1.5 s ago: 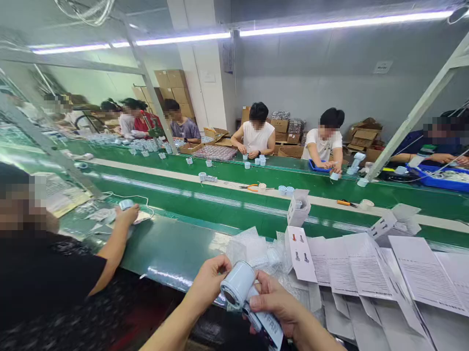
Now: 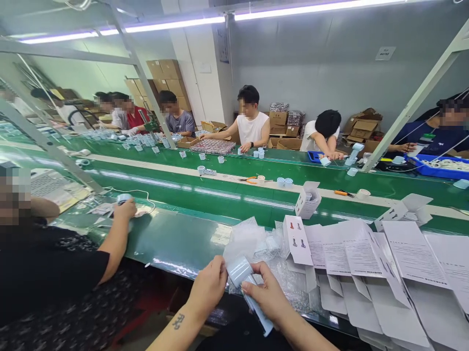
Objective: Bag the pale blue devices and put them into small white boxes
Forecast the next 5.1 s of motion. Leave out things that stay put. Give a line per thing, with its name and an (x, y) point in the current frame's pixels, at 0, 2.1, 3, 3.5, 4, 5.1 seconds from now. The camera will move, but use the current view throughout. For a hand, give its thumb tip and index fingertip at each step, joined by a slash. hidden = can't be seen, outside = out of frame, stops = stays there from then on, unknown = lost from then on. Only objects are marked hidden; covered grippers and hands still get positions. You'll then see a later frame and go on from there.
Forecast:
pale blue handheld device: (247, 286) (246, 289) (234, 213) (258, 184) (249, 181) (268, 195)
clear bubble wrap bag: hidden (248, 272) (234, 213) (258, 183) (249, 180) (268, 195)
small white box: (298, 240) (298, 240) (300, 223) (265, 201) (263, 197) (275, 193)
left hand: (220, 264)/(225, 271) (233, 302)/(242, 278) (231, 208)/(225, 203) (254, 181)/(249, 179) (247, 178)/(240, 176) (264, 195)/(268, 191)
right hand: (242, 284)/(247, 271) (265, 271)/(262, 264) (323, 237)/(318, 230) (265, 181)/(265, 177) (259, 191)/(259, 185) (269, 199)/(265, 187)

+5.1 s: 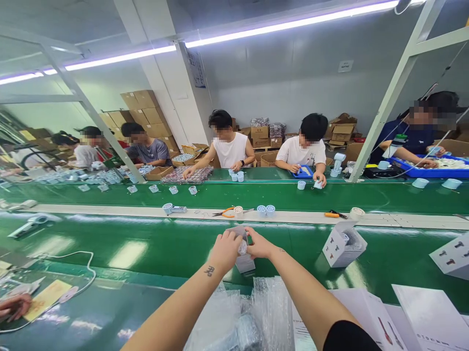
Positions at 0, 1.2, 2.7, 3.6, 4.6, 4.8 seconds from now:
small white box: (244, 255) (248, 267) stops
left hand: (236, 249)/(242, 240) outside outside/(256, 346) outside outside outside
right hand: (243, 253)/(238, 232) (245, 273)/(244, 272) outside outside outside/(178, 345) outside/(174, 348)

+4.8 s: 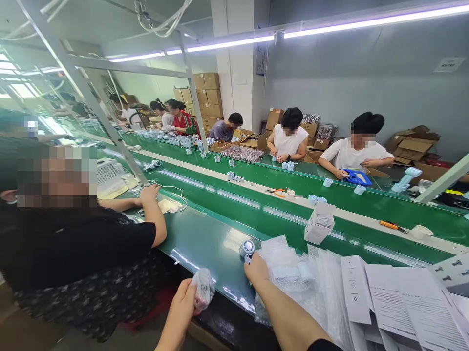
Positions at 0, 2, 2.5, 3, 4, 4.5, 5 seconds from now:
pale blue handheld device: (248, 252) (299, 326) (343, 327) (302, 255) (296, 201) (304, 202) (299, 198)
clear bubble wrap bag: (203, 289) (305, 318) (345, 318) (301, 252) (296, 201) (304, 201) (298, 198)
small white box: hidden (402, 297) (402, 297) (425, 294) (291, 218) (298, 217) (296, 218)
right hand: (247, 264)/(249, 257) (330, 341)/(320, 318) (390, 327)/(374, 300) (447, 296)/(413, 275) (293, 211)/(292, 212) (295, 220)/(297, 203) (294, 218)/(295, 205)

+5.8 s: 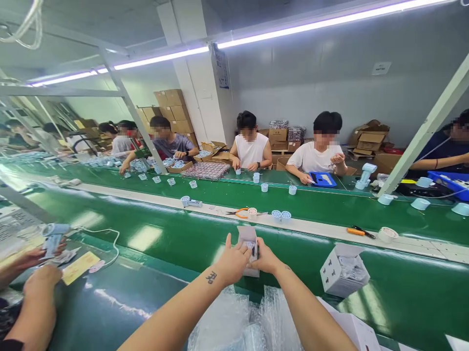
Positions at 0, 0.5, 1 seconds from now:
pale blue handheld device: (251, 251) (208, 237) hidden
clear bubble wrap bag: (251, 250) (207, 236) hidden
small white box: (249, 255) (207, 242) (205, 250)

